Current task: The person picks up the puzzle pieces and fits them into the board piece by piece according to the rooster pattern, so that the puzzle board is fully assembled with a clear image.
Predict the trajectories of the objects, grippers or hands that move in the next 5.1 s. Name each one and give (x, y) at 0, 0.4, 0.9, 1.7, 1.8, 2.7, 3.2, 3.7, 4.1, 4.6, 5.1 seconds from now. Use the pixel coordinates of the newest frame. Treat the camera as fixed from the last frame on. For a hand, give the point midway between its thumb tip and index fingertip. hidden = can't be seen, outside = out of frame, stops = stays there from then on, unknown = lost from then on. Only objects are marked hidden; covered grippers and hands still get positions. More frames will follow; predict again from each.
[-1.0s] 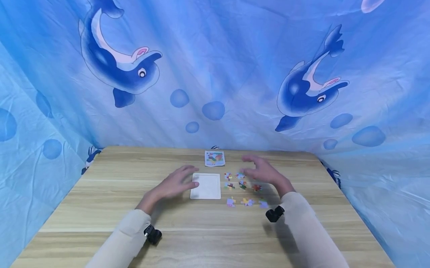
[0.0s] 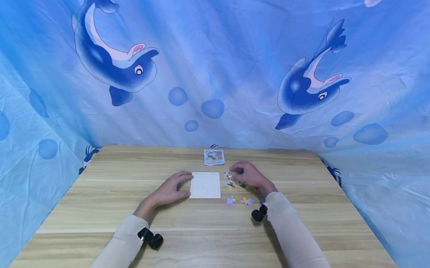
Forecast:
corner puzzle piece with red sun and rooster head: (228, 175) (228, 174) (220, 173) (199, 177) stops
right hand: (227, 176) (225, 176) (217, 174) (197, 179) (197, 179) (195, 178) (213, 177) (229, 185) stops

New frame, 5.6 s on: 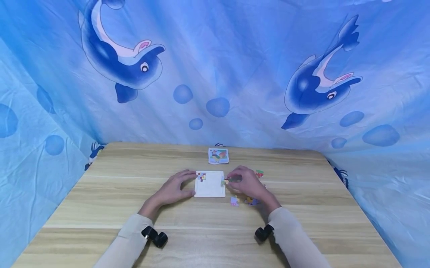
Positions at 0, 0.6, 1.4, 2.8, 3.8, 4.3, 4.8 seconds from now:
green and yellow edge puzzle piece: (225, 182) (206, 184) (203, 184) stops
right hand: (223, 183) (205, 184) (200, 185) (196, 185) (196, 186) (199, 184) (231, 186)

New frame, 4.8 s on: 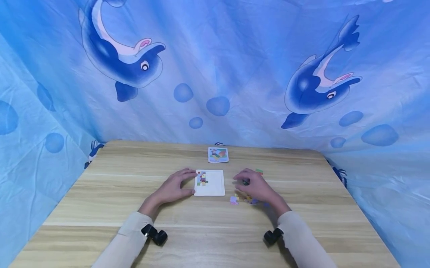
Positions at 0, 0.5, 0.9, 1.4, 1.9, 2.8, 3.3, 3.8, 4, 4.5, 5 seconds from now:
purple corner puzzle piece: (234, 199) (234, 199) (234, 199) (230, 195) (212, 188) (201, 189) stops
right hand: (230, 185) (235, 201) (233, 203) (228, 198) (211, 190) (199, 190) (195, 190) (195, 191) (195, 191) (207, 185) (241, 174)

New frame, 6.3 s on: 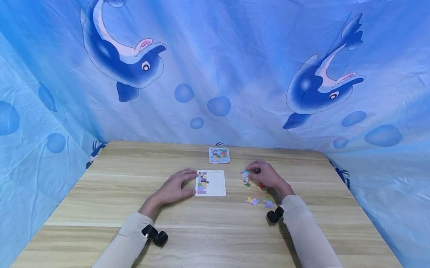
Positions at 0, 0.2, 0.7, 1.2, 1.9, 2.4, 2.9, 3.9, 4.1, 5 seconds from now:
light blue edge puzzle piece: (245, 173) (246, 173) (243, 172) (221, 175) (211, 175) stops
right hand: (244, 175) (244, 174) (242, 173) (220, 176) (209, 177) (208, 177) (208, 176) (207, 176) (207, 176) (247, 184)

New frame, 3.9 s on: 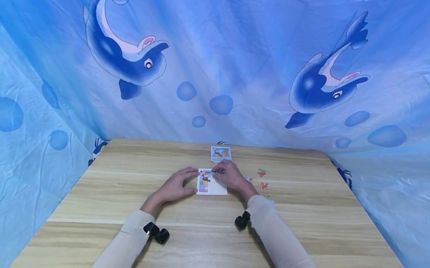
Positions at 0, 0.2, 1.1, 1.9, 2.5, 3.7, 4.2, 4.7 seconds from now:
multicolored puzzle piece with green wing: (250, 180) (250, 180) (250, 180) (249, 183) (248, 180) (213, 181) stops
right hand: (208, 175) (209, 175) (249, 183) (249, 185) (246, 182) (213, 182) stops

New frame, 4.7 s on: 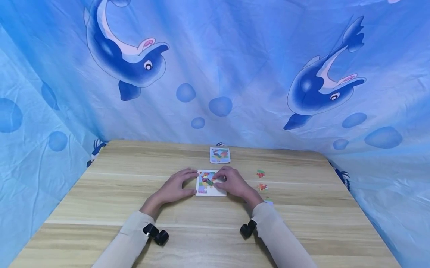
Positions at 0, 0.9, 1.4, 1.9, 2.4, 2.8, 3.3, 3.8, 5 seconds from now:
yellow and purple edge puzzle piece: (252, 201) (252, 201) (252, 201) (252, 201) (252, 201) (253, 201) (252, 201) (253, 201) (223, 189)
right hand: (209, 184) (207, 184) (207, 184) (229, 186) (252, 203) (253, 204) (252, 204) (253, 203) (222, 191)

